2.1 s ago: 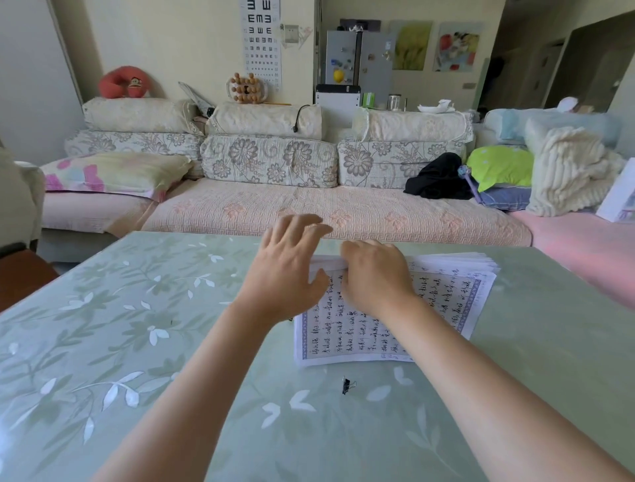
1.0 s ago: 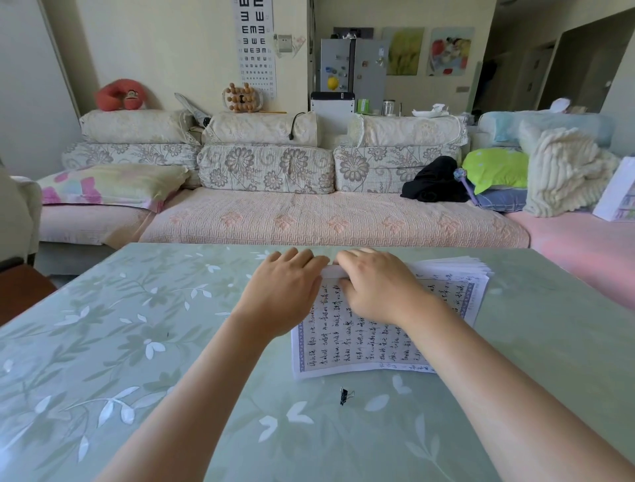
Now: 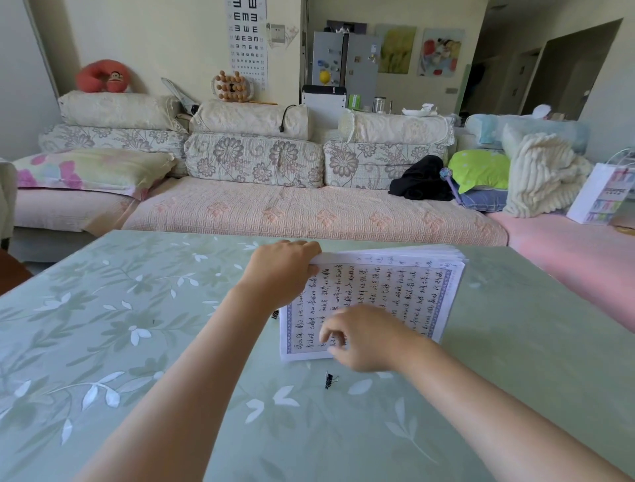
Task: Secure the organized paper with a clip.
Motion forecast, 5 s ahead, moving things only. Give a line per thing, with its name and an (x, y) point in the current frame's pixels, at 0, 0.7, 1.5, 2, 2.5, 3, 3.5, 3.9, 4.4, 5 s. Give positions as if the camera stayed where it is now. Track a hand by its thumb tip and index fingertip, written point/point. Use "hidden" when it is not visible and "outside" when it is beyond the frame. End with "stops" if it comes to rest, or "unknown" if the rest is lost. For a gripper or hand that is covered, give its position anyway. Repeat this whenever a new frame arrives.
stack of handwritten paper: (369, 301) (367, 303) (361, 304) (356, 305) stops
black binder clip: (328, 381) (329, 275) (328, 250) stops
right hand: (333, 344)/(321, 339) (340, 281)/(338, 289) (332, 251)/(325, 242) (328, 249)/(319, 245) (329, 248)/(319, 244) (327, 251)/(325, 248) (328, 247)/(324, 246) stops

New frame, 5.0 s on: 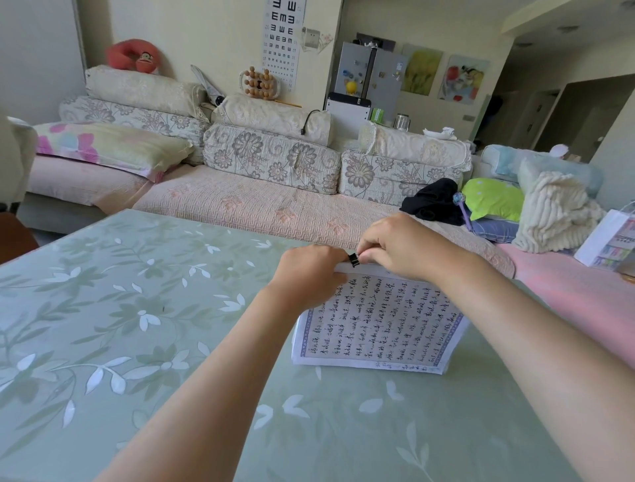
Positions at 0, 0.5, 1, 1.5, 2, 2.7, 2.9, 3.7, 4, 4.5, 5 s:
black binder clip: (354, 259) (360, 267) (364, 384) stops
left hand: (346, 267)/(342, 263) (345, 264)/(347, 263) (348, 263)/(348, 261) (347, 273)/(350, 265) (334, 289)/(336, 277) (395, 265)/(402, 214) (429, 289)/(432, 270) (430, 281)/(427, 267) (320, 242)/(313, 241) (294, 238)/(322, 252) (444, 292)/(446, 268)
right hand: (358, 257)/(358, 258) (363, 274)/(363, 269) (364, 348)/(355, 342) (395, 287)/(419, 281) (404, 286)/(405, 277) (442, 286)/(446, 280) (446, 288)/(445, 282) (460, 293)/(459, 284) (461, 295)/(454, 286) (448, 295)/(454, 281) (446, 296)/(450, 284)

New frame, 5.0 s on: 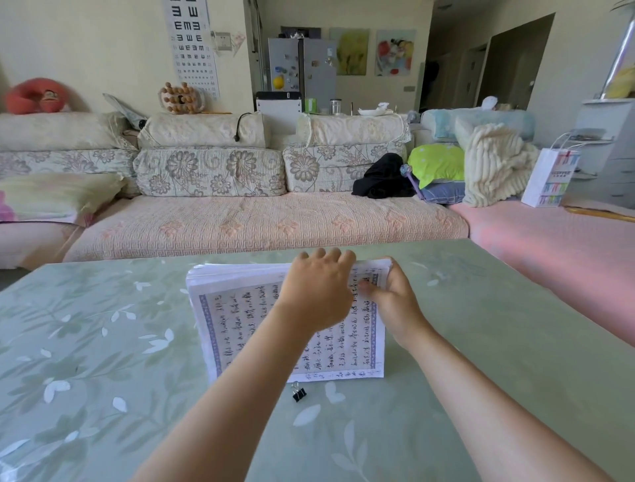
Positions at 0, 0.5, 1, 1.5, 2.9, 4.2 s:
stack of handwritten paper: (290, 322) (281, 330) (279, 323) (285, 335) (285, 334) (291, 340)
black binder clip: (299, 395) (299, 395) (297, 399) (387, 270) (362, 261) (373, 272)
left hand: (351, 279)/(352, 253) (348, 263)/(341, 259) (352, 263)/(347, 257) (348, 265)/(341, 262) (347, 278)/(340, 275) (354, 281)/(346, 279)
right hand: (358, 281)/(361, 268) (374, 297)/(385, 299) (294, 397)/(292, 391) (385, 281)/(385, 265) (363, 261)/(357, 254) (364, 246)/(368, 285)

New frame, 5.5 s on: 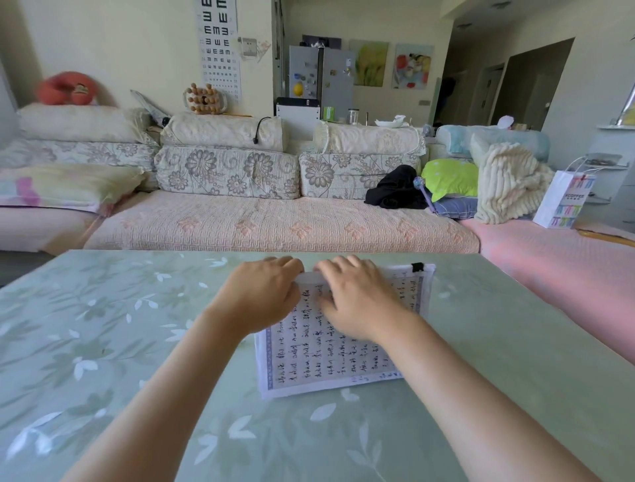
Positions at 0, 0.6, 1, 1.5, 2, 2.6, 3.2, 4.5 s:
stack of handwritten paper: (342, 331) (348, 325) (351, 325) (350, 326) (353, 327) (357, 321) (356, 322) (345, 323)
black binder clip: hidden hidden hidden (298, 412) (298, 412) (298, 412) (309, 305) (304, 261)
left hand: (294, 280)/(295, 278) (232, 349)/(248, 339) (273, 414)/(281, 400) (298, 287)/(278, 267) (295, 282)/(292, 270) (293, 274)/(298, 268) (294, 273)/(295, 269) (301, 269)/(296, 272)
right hand: (319, 293)/(317, 265) (311, 282)/(325, 271) (311, 283)/(323, 267) (315, 290)/(327, 274) (310, 290)/(306, 274) (297, 372)/(316, 371) (310, 312)/(311, 287) (305, 266)/(301, 249)

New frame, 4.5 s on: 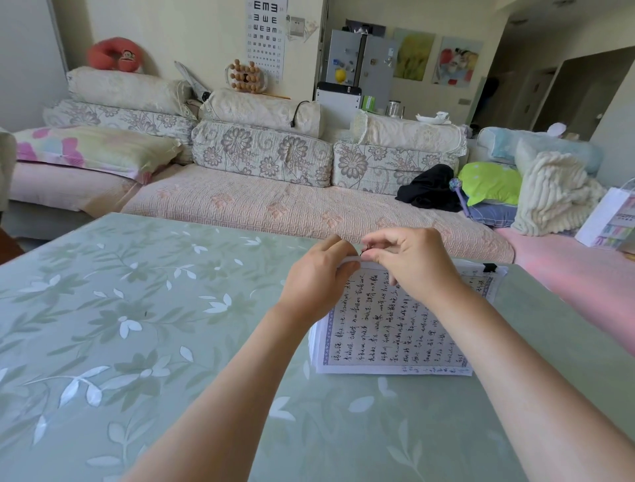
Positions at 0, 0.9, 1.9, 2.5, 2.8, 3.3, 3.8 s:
stack of handwritten paper: (399, 318) (398, 317) (400, 317) (400, 319) (381, 282) (345, 317) (337, 341)
black binder clip: (489, 267) (487, 266) (494, 271) (492, 271) (446, 206) (305, 275) (292, 287)
black binder clip: (364, 249) (366, 261) (366, 262) hidden hidden hidden (278, 365)
left hand: (357, 258)/(351, 260) (358, 259)/(348, 261) (356, 264)/(355, 263) (381, 268)/(379, 261) (338, 246)/(336, 249) (301, 310)/(297, 320) (296, 325)/(284, 332)
right hand: (363, 254)/(362, 237) (360, 255)/(361, 254) (354, 285)/(364, 276) (391, 275)/(395, 267) (424, 282)/(457, 236) (375, 326)/(382, 324) (368, 345)/(375, 336)

